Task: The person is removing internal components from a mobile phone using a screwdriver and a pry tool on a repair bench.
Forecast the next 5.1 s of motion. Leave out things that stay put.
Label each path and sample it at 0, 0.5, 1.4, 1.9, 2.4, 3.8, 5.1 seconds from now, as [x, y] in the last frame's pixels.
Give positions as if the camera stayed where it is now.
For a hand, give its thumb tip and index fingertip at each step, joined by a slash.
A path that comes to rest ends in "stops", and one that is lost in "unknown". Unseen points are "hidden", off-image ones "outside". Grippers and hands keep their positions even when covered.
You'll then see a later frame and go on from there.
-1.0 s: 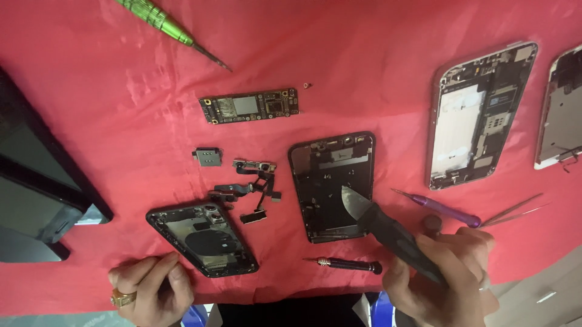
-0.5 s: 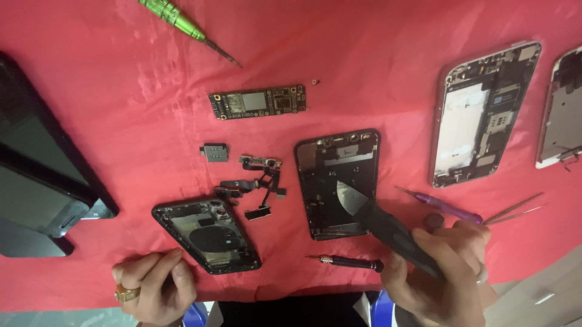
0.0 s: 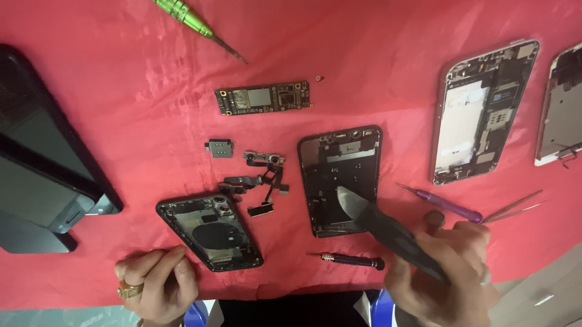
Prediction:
black-handled pry knife: [391, 233] [412, 223] [414, 228] [419, 219] [418, 226] [407, 232] [407, 224]
left hand: [179, 259]/[180, 253] [182, 258]/[182, 253] [184, 257]/[184, 251] [182, 258]/[184, 250] [183, 257]/[185, 251] [177, 285]/[176, 285] [167, 307]/[168, 303]
right hand: [403, 248]/[417, 238] [431, 235]/[450, 225] [428, 241]/[450, 227] [433, 235]/[456, 219] [432, 241]/[451, 225] [387, 295]/[406, 297] [341, 296]/[351, 295]

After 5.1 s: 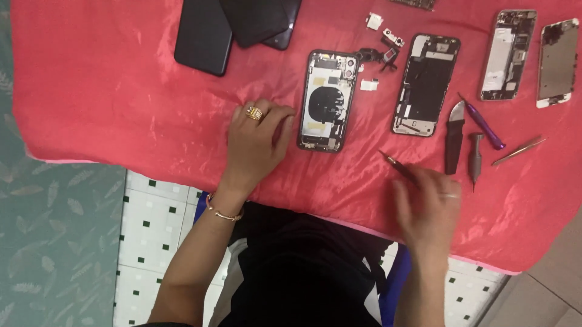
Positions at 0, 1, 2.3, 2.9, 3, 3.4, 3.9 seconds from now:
black precision screwdriver with silver collar: [402, 169] [348, 168] [340, 164] [340, 165] [340, 165] [341, 165] [337, 163]
left hand: [289, 118]/[291, 114] [298, 141]/[299, 139] [292, 137]/[292, 138] [293, 138]/[291, 139] [293, 138]/[291, 139] [293, 139]/[291, 133] [293, 138]/[288, 135]
right hand: [401, 180]/[416, 168] [340, 166]/[338, 155] [331, 163]/[326, 151] [332, 162]/[329, 154] [331, 163]/[329, 153] [330, 161]/[330, 152] [327, 159]/[323, 149]

